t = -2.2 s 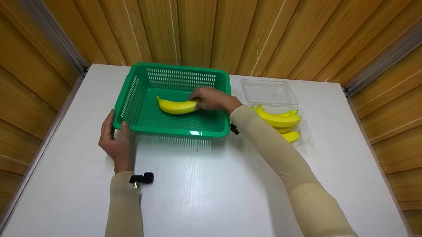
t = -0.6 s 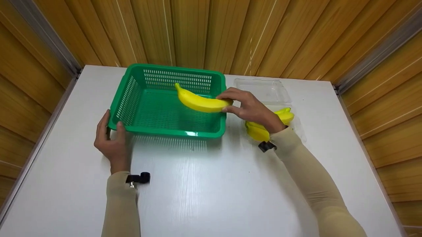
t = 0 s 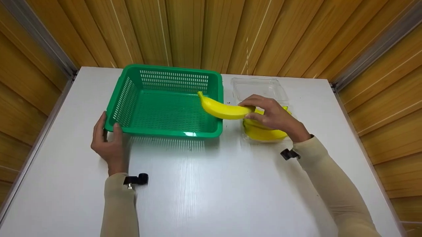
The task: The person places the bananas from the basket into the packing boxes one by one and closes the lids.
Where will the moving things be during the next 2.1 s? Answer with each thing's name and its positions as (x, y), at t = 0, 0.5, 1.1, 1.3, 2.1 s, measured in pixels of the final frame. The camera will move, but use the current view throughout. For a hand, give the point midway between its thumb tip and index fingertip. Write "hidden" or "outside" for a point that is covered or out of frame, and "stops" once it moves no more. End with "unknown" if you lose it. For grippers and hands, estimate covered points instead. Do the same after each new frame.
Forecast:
yellow banana: (224, 111) (246, 120) (262, 128) (265, 129) hidden
right hand: (245, 114) (266, 123) (283, 132) (285, 133) unknown

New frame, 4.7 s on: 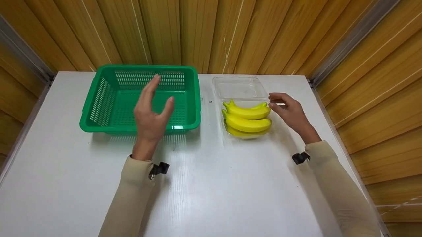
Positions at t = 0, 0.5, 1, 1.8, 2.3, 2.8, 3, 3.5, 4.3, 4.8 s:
clear plastic clamshell box: (243, 107) (243, 107) (243, 107) (244, 108) (243, 108) (245, 104) (247, 104) (250, 107) (250, 118) (251, 119)
left hand: (169, 90) (217, 89) (228, 93) (223, 100) (222, 102) (223, 102) (224, 102) (224, 104) stops
right hand: (273, 102) (273, 95) (273, 95) (271, 99) (273, 100) (273, 101) (274, 101) (275, 102) (280, 105) (282, 104)

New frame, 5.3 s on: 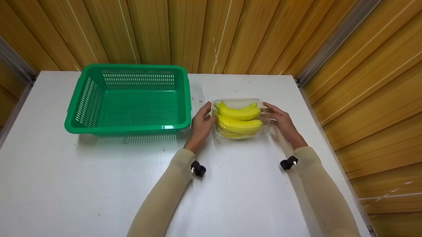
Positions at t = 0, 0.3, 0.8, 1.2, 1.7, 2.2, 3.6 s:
left hand: (216, 110) (217, 114) (219, 123) (221, 131) (222, 138) (222, 139) unknown
right hand: (269, 110) (271, 114) (272, 126) (274, 133) stops

